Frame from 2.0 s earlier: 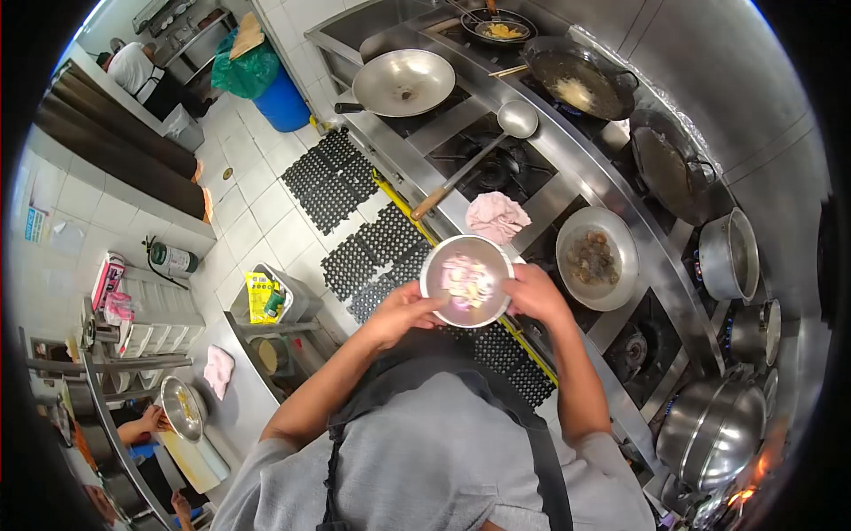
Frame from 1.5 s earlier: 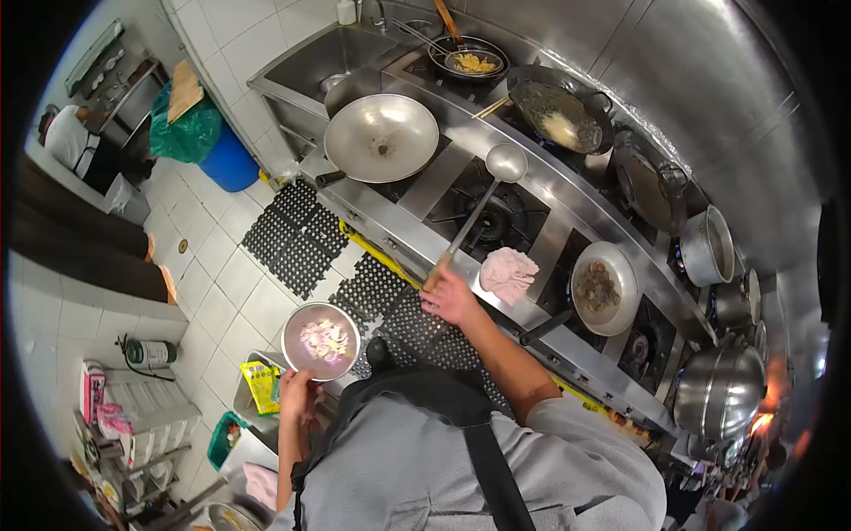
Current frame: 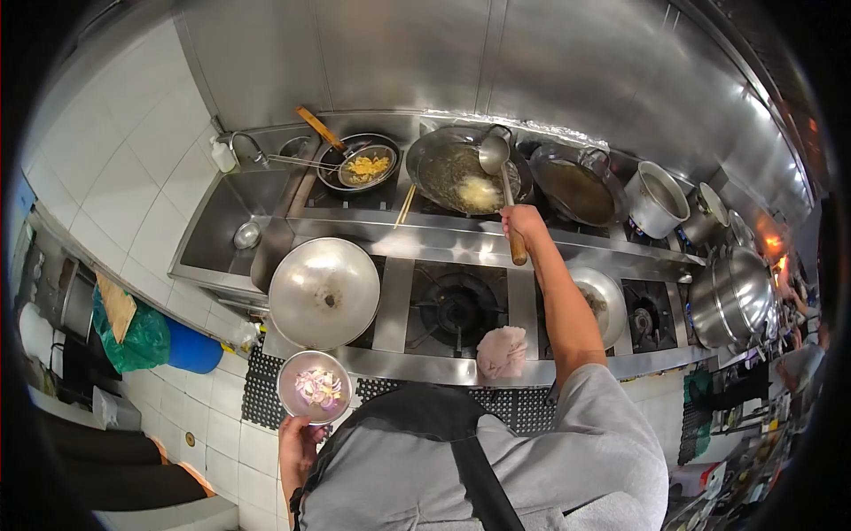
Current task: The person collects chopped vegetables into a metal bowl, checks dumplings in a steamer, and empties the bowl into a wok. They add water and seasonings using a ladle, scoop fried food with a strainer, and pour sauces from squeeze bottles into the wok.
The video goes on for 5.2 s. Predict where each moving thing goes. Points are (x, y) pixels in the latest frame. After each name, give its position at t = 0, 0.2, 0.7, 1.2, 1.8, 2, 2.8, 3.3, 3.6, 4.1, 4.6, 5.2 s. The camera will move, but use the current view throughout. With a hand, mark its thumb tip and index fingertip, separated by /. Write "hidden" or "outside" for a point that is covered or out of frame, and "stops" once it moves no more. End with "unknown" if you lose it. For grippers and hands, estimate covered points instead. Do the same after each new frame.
small metal bowl: (314, 388) (305, 392) (303, 396) (268, 393) (252, 397) (251, 392) (272, 300) (262, 304) (274, 299) (292, 278) (235, 303) (301, 494)
long metal ladle with wooden handle: (507, 192) (502, 193) (501, 192) (454, 236) (378, 305) (393, 320) (399, 337) (392, 319) (381, 330) (404, 332) (381, 315) (366, 360)
left hand: (306, 417)/(307, 407) (298, 422)/(299, 413) (296, 427)/(298, 418) (268, 421)/(268, 416) (256, 422)/(256, 418) (253, 415)/(253, 412) (275, 319)/(274, 315) (266, 322)/(265, 320) (274, 314)/(272, 318) (285, 299)/(281, 299) (242, 328)/(240, 329) (297, 496)/(298, 498)
right hand: (502, 210)/(503, 217) (497, 211)/(498, 217) (497, 199)/(495, 202) (464, 263)/(440, 261) (380, 338)/(378, 334) (395, 350)/(394, 348) (417, 373)/(412, 355) (405, 351)/(400, 332) (405, 369)/(399, 345) (427, 369)/(419, 343) (386, 345)/(380, 321) (378, 398)/(373, 372)

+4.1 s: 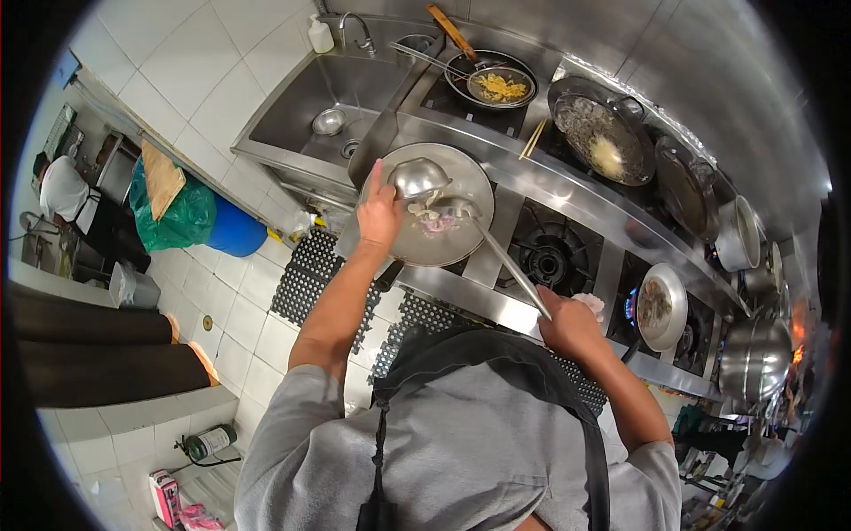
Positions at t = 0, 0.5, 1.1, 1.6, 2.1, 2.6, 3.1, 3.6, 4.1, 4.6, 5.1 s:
small metal bowl: (416, 179) (329, 191) (325, 410) (265, 321) (277, 151) (314, 128) (301, 156) stops
long metal ladle with wooden handle: (513, 271) (482, 243) (450, 285) (455, 280) (437, 231) (378, 250) (425, 207) (394, 277) (411, 287) (399, 218) (300, 123)
large silver wok with black handle: (431, 208) (431, 208) (431, 208) (431, 208) (431, 208) (431, 208) (431, 208) (431, 208) (426, 204) (377, 135) (279, 127)
left hand: (394, 200)/(390, 199) (328, 222)/(326, 222) (324, 414)/(324, 415) (258, 345)/(253, 341) (267, 174)/(269, 172) (314, 130)/(314, 133) (310, 92)/(317, 96) (373, 265)/(383, 286) (402, 269)/(394, 273) (312, 219)/(307, 224) (259, 170)/(254, 175)
right hand: (546, 321)/(543, 290) (500, 281)/(501, 253) (479, 337)/(480, 307) (475, 345)/(483, 316) (431, 289)/(448, 263) (349, 306)/(373, 287) (395, 255)/(417, 233) (379, 339)/(402, 315) (395, 332)/(408, 319) (381, 323)/(401, 291) (288, 172)/(297, 161)

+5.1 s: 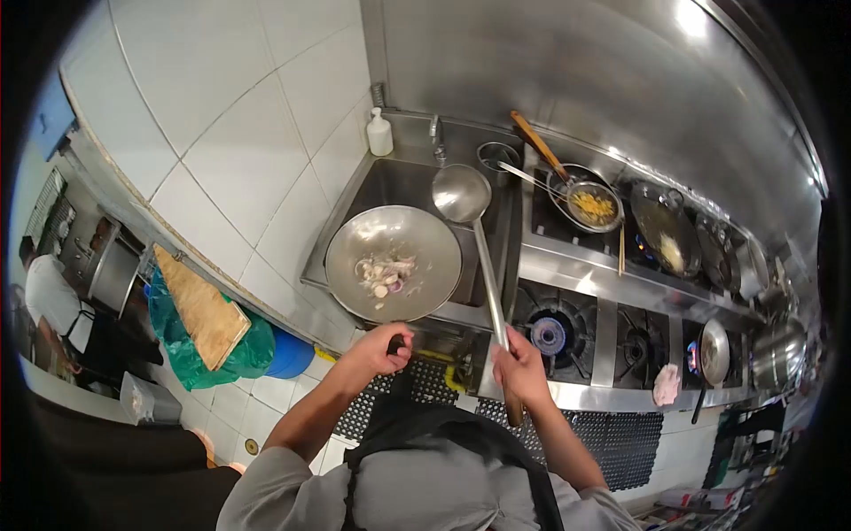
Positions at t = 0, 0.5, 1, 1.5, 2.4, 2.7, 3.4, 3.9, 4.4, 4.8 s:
long metal ladle with wooden handle: (489, 285) (448, 195) (444, 179) (445, 165) (431, 175) (429, 181) (435, 173) (438, 182) (435, 200) (423, 200)
large silver wok with black handle: (392, 264) (366, 260) (368, 258) (370, 258) (372, 261) (372, 259) (390, 224) (395, 211) (394, 217) (388, 222)
left hand: (410, 332)/(404, 338) (363, 317)/(359, 324) (353, 306)/(353, 311) (339, 301)/(342, 308) (340, 304)/(341, 312) (341, 309)/(339, 313) (363, 264)/(354, 267) (375, 252)/(366, 254) (373, 255)/(363, 258) (368, 261)/(359, 264)
right hand: (495, 348)/(495, 331) (448, 207)/(450, 213) (443, 187)/(443, 193) (452, 174)/(447, 177) (437, 179)/(434, 182) (435, 185)/(431, 189) (441, 181)/(440, 184) (444, 189)/(439, 193) (444, 216)/(441, 217) (431, 228)/(429, 224)

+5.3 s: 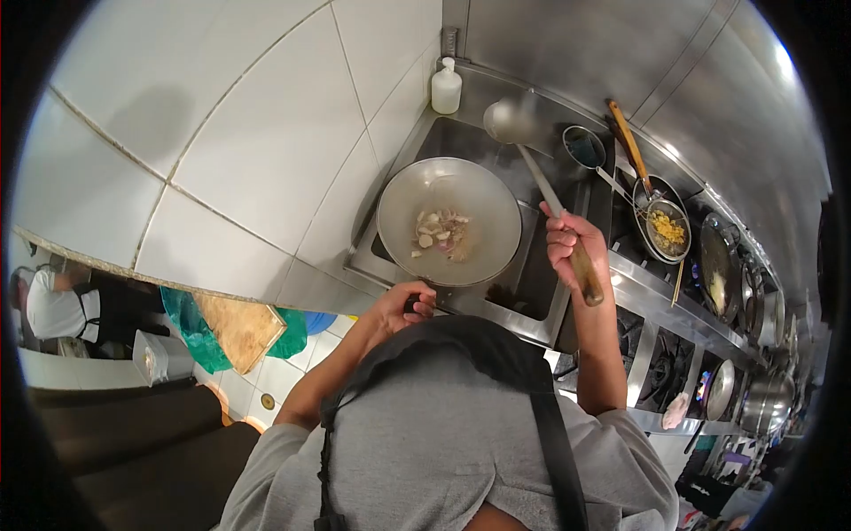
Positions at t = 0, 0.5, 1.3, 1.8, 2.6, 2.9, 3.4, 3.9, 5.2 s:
long metal ladle with wooden handle: (548, 196) (545, 201) (538, 208) (535, 209) (537, 209) (540, 216) (526, 258) (541, 214) (548, 207)
large silver wok with black handle: (448, 222) (440, 229) (438, 232) (437, 229) (444, 227) (453, 227) (476, 228) (456, 226) (443, 228)
right hand: (566, 215)/(546, 206) (564, 216)/(547, 212) (553, 217)/(543, 219) (547, 215)/(538, 219) (552, 219)/(540, 221) (554, 235)/(545, 233) (541, 295)/(531, 279) (564, 241)/(552, 237) (563, 217)/(551, 216)

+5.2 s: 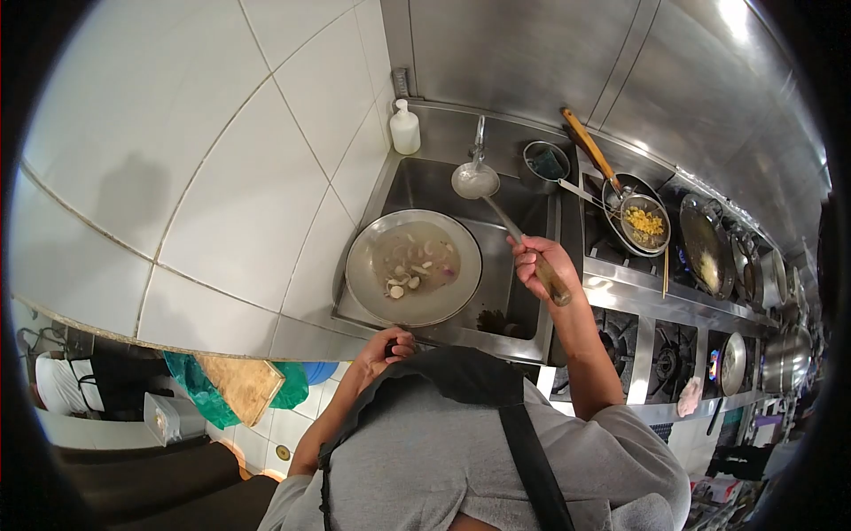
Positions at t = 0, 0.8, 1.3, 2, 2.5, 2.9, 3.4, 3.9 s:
long metal ladle with wooden handle: (512, 230) (495, 255) (467, 317) (586, 430) (616, 468) (626, 420) (619, 398) (626, 400)
large silver wok with black handle: (414, 268) (420, 261) (428, 262) (600, 380) (605, 395) (598, 369) (598, 361) (599, 356)
left hand: (406, 332)/(397, 337) (408, 324)/(399, 329) (391, 335)/(386, 337) (539, 473)/(545, 475) (575, 461)/(573, 463) (589, 440)/(587, 440) (607, 434)/(607, 433) (617, 418)/(624, 424)
right hand: (525, 238)/(513, 240) (505, 275)/(497, 272) (482, 376)/(491, 340) (564, 523)/(592, 501) outside/(616, 516) (636, 481)/(649, 459) (644, 442)/(649, 424) (687, 403)/(697, 390)

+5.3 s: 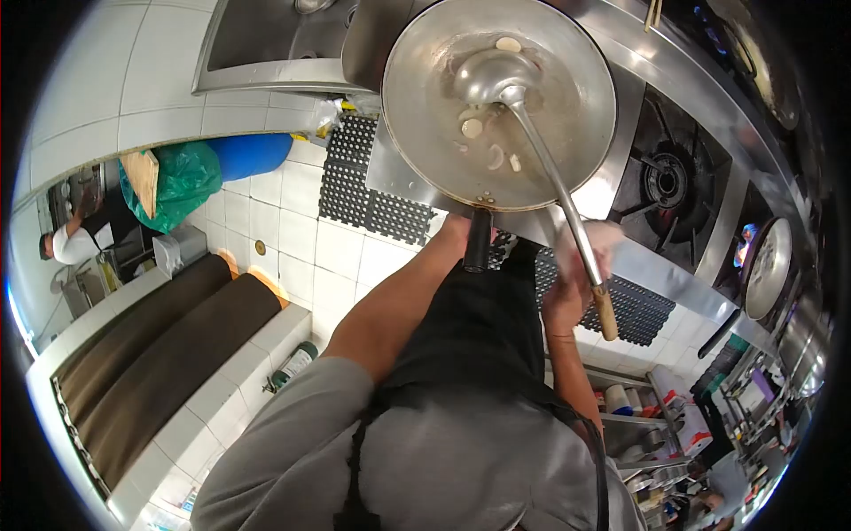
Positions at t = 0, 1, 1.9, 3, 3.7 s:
pink cloth: (588, 247) (652, 295) (659, 109) (681, 262) (679, 272)
left hand: (468, 197)/(484, 208) (386, 265)/(389, 264) (393, 333)/(393, 317) (284, 80)/(291, 82) outside
right hand: (564, 272)/(576, 250) (669, 314)/(679, 300) (702, 129)/(701, 118) (694, 291)/(709, 280) (558, 391)/(565, 385)

